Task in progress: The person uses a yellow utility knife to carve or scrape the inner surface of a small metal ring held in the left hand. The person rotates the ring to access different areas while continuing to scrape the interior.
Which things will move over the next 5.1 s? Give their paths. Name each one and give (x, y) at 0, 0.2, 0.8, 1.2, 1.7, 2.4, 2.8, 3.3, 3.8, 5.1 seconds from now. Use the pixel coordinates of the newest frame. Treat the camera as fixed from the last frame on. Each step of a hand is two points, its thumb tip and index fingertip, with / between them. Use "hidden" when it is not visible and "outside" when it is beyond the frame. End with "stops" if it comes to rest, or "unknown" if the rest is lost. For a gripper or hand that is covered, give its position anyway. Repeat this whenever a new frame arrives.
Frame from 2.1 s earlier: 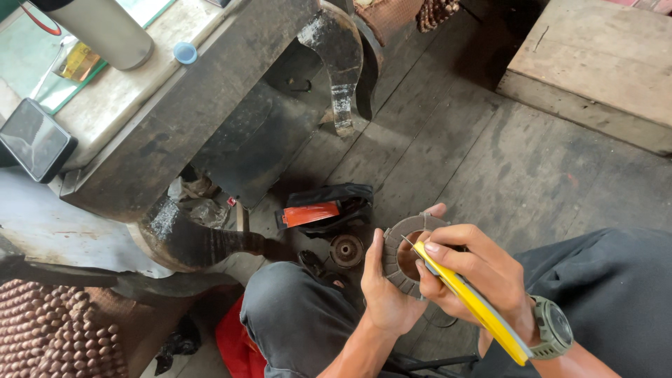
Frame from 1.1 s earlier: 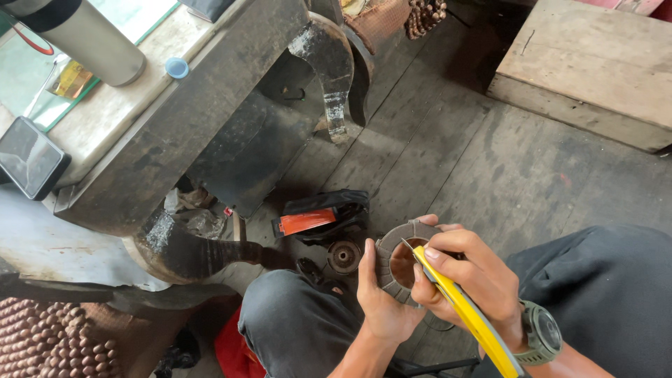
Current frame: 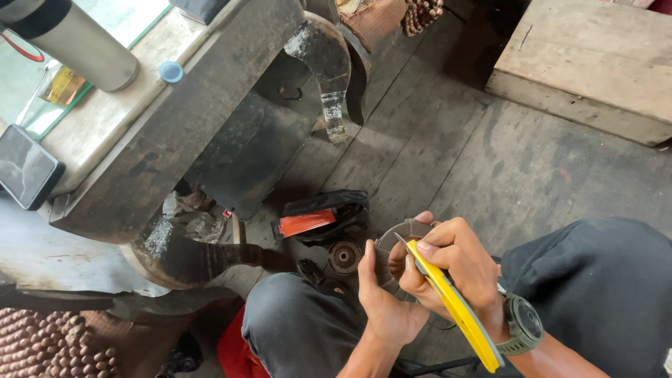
yellow utility knife: (455, 302) (454, 303) (451, 304) (455, 310) (464, 304) (462, 306) (477, 299) (469, 313) (458, 309) (469, 322)
left hand: (369, 242)/(428, 228) (369, 241)/(429, 223) (368, 240)/(429, 223) (368, 238)/(430, 226) (371, 242)/(426, 244) (368, 244)/(414, 252) (368, 239)/(429, 225) (365, 243)/(429, 224) (368, 244)/(429, 228) (367, 244)/(430, 229)
right hand: (414, 246)/(422, 254) (414, 246)/(420, 252) (413, 247)/(418, 251) (416, 255)/(421, 260) (423, 245)/(430, 259) (419, 251)/(428, 261) (424, 251)/(437, 258) (419, 262)/(427, 261) (415, 254)/(425, 259) (424, 266)/(433, 270)

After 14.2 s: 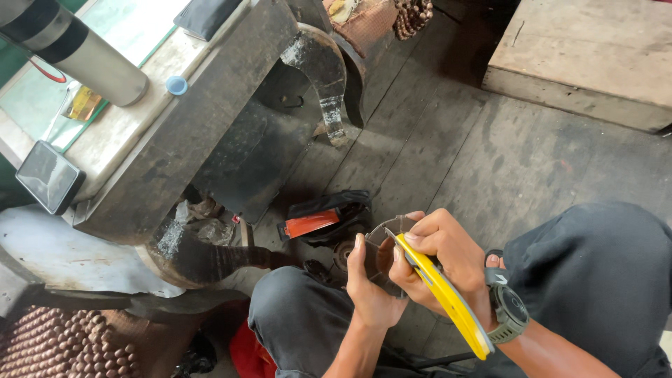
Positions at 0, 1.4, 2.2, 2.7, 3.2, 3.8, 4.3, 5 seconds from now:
yellow utility knife: (445, 292) (463, 288) (455, 301) (453, 301) (454, 300) (456, 303) (457, 299) (461, 274)
right hand: (399, 243)/(414, 252) (409, 238)/(428, 248) (405, 251)/(416, 252) (407, 247)/(419, 252) (406, 246)/(418, 253) (410, 248)/(419, 253) (409, 243)/(419, 250) (406, 238)/(419, 244)

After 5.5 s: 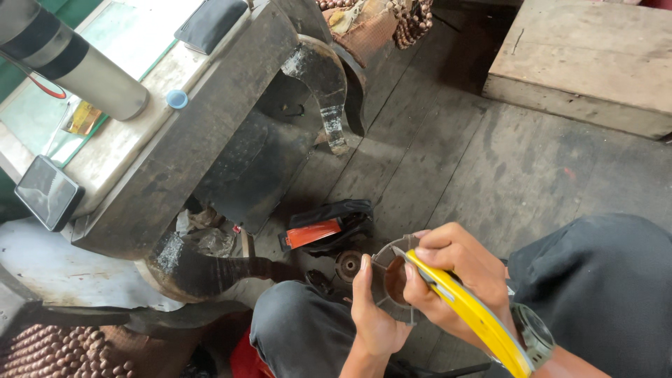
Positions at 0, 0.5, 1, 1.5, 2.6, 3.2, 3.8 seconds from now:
yellow utility knife: (470, 309) (471, 312) (463, 315) (462, 316) (457, 315) (457, 314) (473, 318)
left hand: (365, 257)/(422, 239) (366, 257)/(423, 241) (367, 256)/(427, 234) (367, 255)/(428, 243) (366, 258)/(423, 243) (370, 257)/(429, 237) (359, 270)/(405, 265)
right hand: (410, 260)/(421, 261) (413, 258)/(426, 271) (411, 263)/(423, 265) (409, 266)/(420, 266) (408, 267)/(421, 269) (412, 267)/(418, 267) (424, 276)/(440, 277)

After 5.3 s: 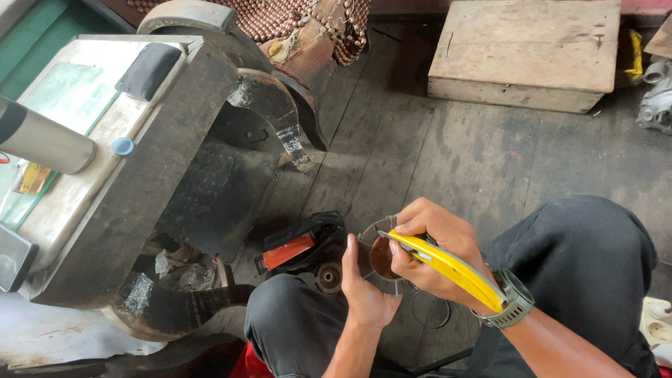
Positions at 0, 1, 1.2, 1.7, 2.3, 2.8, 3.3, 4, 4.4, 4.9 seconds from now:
yellow utility knife: (447, 266) (437, 265) (433, 261) (465, 260) (435, 255) (439, 247) (433, 258) (431, 262) (434, 269) (440, 269)
grooved metal ring: (387, 255) (387, 260) (387, 260) (384, 264) (384, 271) stops
left hand: (351, 236)/(399, 230) (351, 241)/(399, 228) (351, 242)/(402, 237) (343, 239)/(403, 229) (350, 242)/(392, 243) (351, 244)/(399, 246) (343, 242)/(396, 237) (344, 247)/(393, 241) (346, 249)/(391, 243) (347, 249)/(388, 247)
right hand: (395, 239)/(404, 236) (385, 236)/(397, 238) (383, 236)/(395, 235) (410, 232)/(424, 220) (380, 248)/(385, 234) (387, 227)/(394, 218) (379, 240)/(387, 238) (376, 240)/(391, 242) (380, 244)/(393, 250) (383, 249)/(399, 253)

